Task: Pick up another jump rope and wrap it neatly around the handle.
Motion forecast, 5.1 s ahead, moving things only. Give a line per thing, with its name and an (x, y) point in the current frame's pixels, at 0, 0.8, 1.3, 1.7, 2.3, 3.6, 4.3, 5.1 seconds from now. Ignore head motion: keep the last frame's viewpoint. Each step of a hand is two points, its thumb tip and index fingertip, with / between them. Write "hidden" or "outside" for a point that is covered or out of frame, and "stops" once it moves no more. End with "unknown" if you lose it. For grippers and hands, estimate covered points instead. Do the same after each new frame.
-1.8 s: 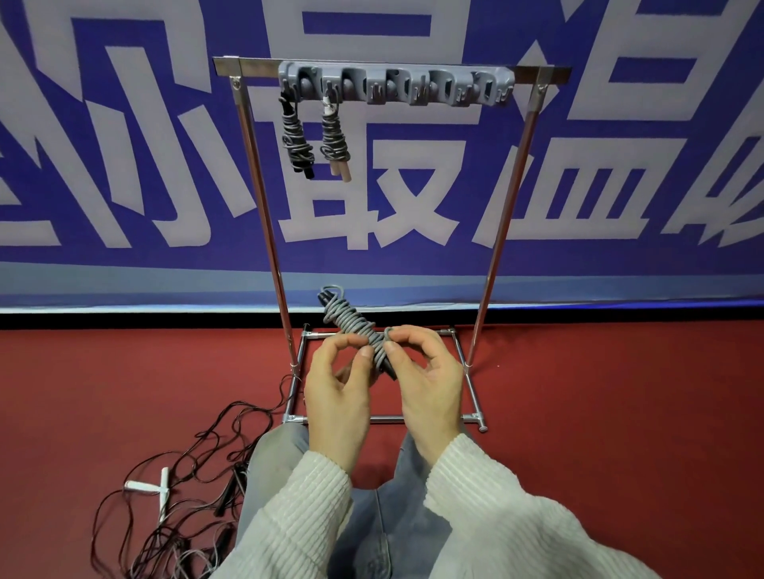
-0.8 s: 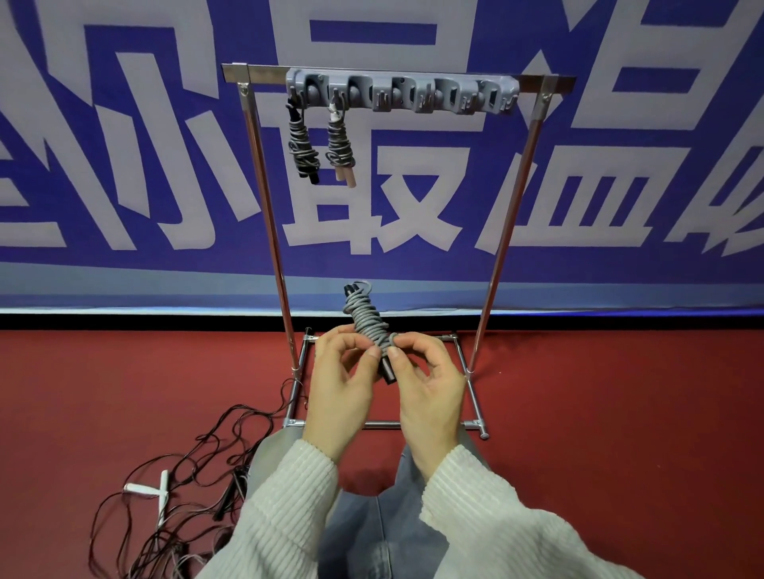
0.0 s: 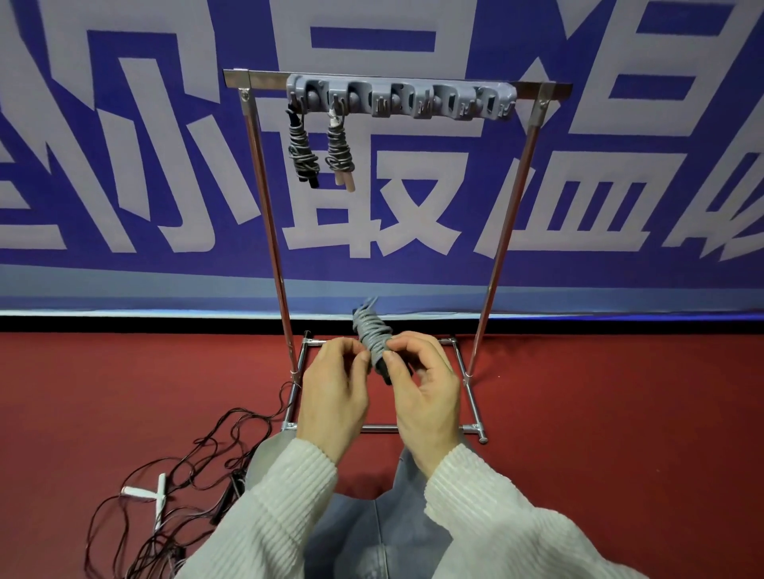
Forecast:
gray jump rope with black handles: (374, 334) (368, 319) (345, 326) (348, 335) (345, 325) (372, 363) (373, 348) (366, 352)
left hand: (362, 351)/(365, 354) (370, 353)/(361, 322) (349, 321)/(354, 319) (346, 355)/(339, 330) (338, 339)/(343, 334) (359, 353)/(364, 364) (385, 375)/(375, 357) (373, 361)/(353, 332)
right hand: (390, 351)/(388, 341) (374, 344)/(383, 332) (381, 336)/(381, 318) (365, 341)/(362, 321) (356, 353)/(361, 340) (375, 369)/(373, 360) (374, 359)/(386, 362) (391, 360)/(392, 359)

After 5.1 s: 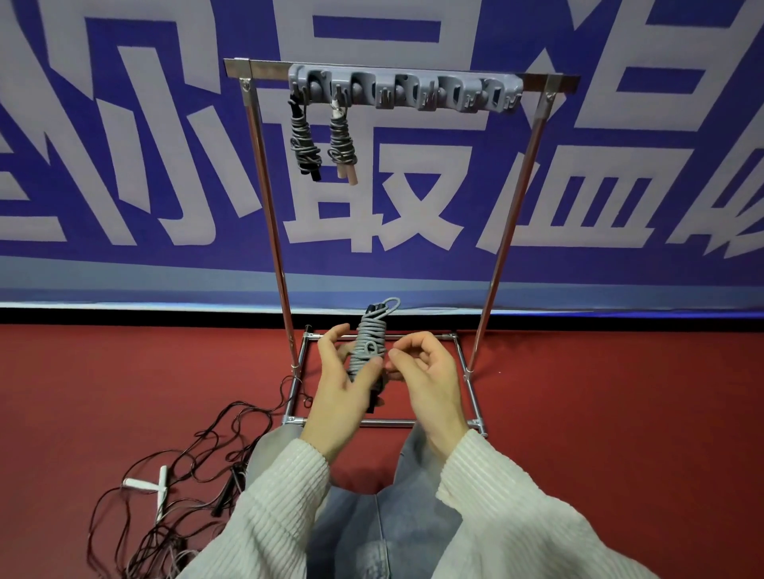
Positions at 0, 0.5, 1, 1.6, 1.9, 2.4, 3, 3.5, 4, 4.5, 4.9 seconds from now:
gray jump rope with black handles: (369, 347) (369, 335) (369, 286) (374, 194) (380, 134) (380, 133) (374, 134) (375, 149) (383, 147) stops
left hand: (376, 356)/(355, 327) (374, 347)/(367, 322) (387, 294)/(366, 270) (378, 198)/(383, 175) (386, 131)/(390, 117) (384, 133)/(388, 119) (378, 137)/(381, 119) (377, 153)/(380, 134) (367, 156)/(358, 145) (321, 191)/(334, 194) (273, 266)/(281, 267)
right hand: (393, 356)/(395, 355) (390, 336)/(382, 332) (387, 273)/(379, 279) (376, 187)/(379, 183) (385, 123)/(385, 122) (385, 124)/(386, 120) (379, 124)/(381, 123) (387, 133)/(384, 134) (395, 152)/(394, 145) (344, 200)/(337, 206) (294, 273)/(291, 278)

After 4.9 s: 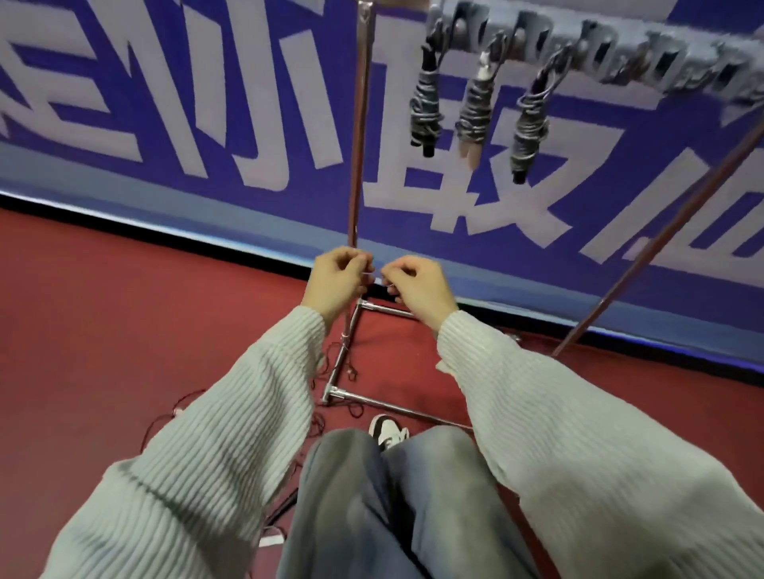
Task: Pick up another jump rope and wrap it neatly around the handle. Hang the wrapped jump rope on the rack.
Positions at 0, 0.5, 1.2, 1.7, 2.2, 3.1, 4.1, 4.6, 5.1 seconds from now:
dark brown jump rope with black handles: hidden (261, 416) (277, 427) (270, 423) (252, 260) (384, 241) (538, 372) (489, 316) (583, 449)
left hand: (362, 262)/(371, 267) (248, 368)/(257, 367) (274, 431)/(272, 433) (268, 428)/(263, 431) (255, 264)/(256, 270) (406, 255)/(393, 266) (530, 377)/(495, 344) (486, 315)/(472, 341) (555, 435)/(518, 457)
right hand: (385, 275)/(381, 282) (305, 362)/(302, 365) (316, 404)/(314, 406) (331, 402)/(329, 404) (319, 361)/(316, 368) (366, 288)/(367, 261) (528, 304)/(535, 333) (504, 346)/(507, 360) (517, 361)/(547, 402)

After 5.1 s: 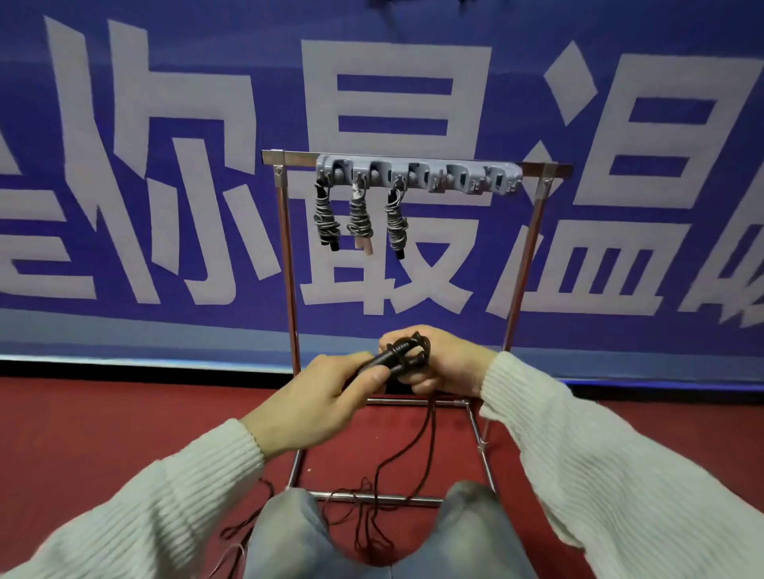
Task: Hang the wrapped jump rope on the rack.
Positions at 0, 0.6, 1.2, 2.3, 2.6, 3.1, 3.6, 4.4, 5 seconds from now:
dark brown jump rope with black handles: (392, 361) (397, 412) (398, 426) (371, 365) (416, 422) (370, 415) (363, 367) (426, 445) (425, 460)
left hand: (388, 368)/(376, 395) (386, 419)/(380, 428) (387, 432)/(387, 440) (361, 375)/(352, 392) (401, 428)/(399, 431) (366, 417)/(359, 419) (354, 378)/(342, 391) (398, 453)/(405, 456) (394, 459)/(402, 457)
right hand: (377, 345)/(394, 362) (401, 382)/(398, 390) (391, 394)/(397, 396) (386, 411)/(393, 416) (394, 391)/(392, 386) (376, 406)/(384, 409) (389, 418)/(397, 429) (391, 389)/(391, 390) (393, 395)/(388, 397)

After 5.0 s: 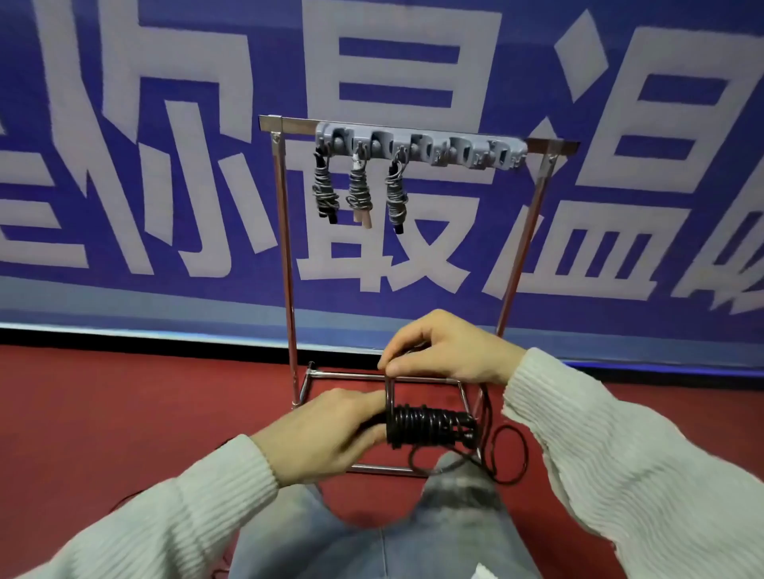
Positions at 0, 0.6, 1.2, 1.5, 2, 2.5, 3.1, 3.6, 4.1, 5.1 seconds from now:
dark brown jump rope with black handles: (420, 426) (420, 441) (392, 400) (367, 408) (337, 297) (336, 301) (410, 385) (391, 338) (402, 363) (373, 375)
left hand: (389, 425)/(397, 423) (393, 429)/(387, 431) (370, 401)/(361, 398) (353, 410)/(380, 420) (333, 323)/(335, 328) (320, 318)/(337, 320) (398, 391)/(406, 402) (375, 360)/(387, 370) (406, 390)/(400, 360) (379, 370)/(380, 375)
right hand: (390, 364)/(385, 365) (394, 391)/(399, 388) (409, 375)/(396, 372) (426, 411)/(409, 410) (414, 343)/(422, 369) (389, 417)/(400, 410) (420, 365)/(424, 373) (425, 359)/(434, 327) (403, 384)/(418, 365) (424, 386)/(409, 385)

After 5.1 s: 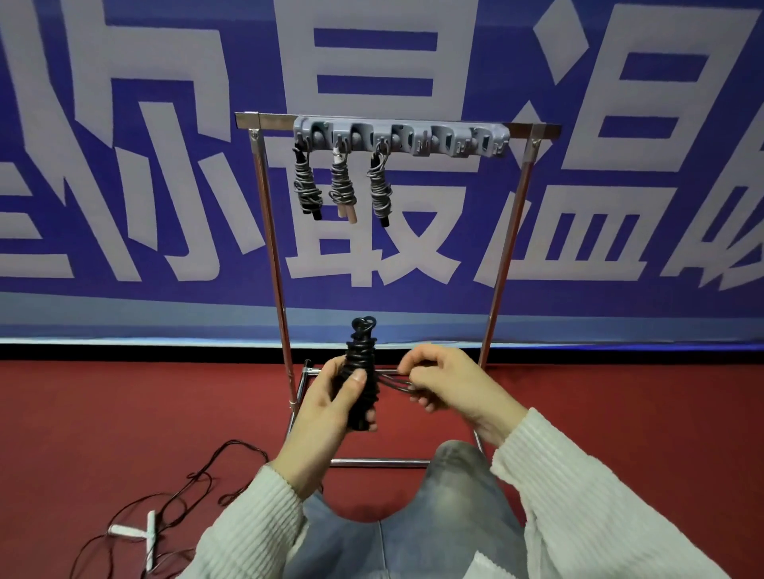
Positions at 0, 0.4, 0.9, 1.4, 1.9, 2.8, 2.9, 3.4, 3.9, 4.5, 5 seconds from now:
dark brown jump rope with black handles: (361, 371) (356, 373) (372, 368) (385, 370) (370, 374) (364, 385) (363, 383) (357, 400) (367, 406) (348, 410) (331, 401)
left hand: (365, 365)/(367, 371) (358, 360)/(385, 364) (364, 363)/(363, 353) (376, 370)/(381, 348) (355, 366)/(367, 351) (352, 361)/(353, 368) (349, 358)/(351, 369) (343, 351)/(353, 369) (358, 375)/(363, 354) (349, 363)/(359, 364) (325, 358)/(362, 362)
right hand: (413, 379)/(398, 379) (399, 384)/(380, 369) (400, 373)/(387, 374) (402, 357)/(384, 373) (392, 356)/(372, 341) (378, 379)/(371, 374) (376, 381)/(370, 378) (393, 373)/(382, 369) (392, 352)/(386, 374) (388, 357)/(402, 380) (403, 332)/(422, 366)

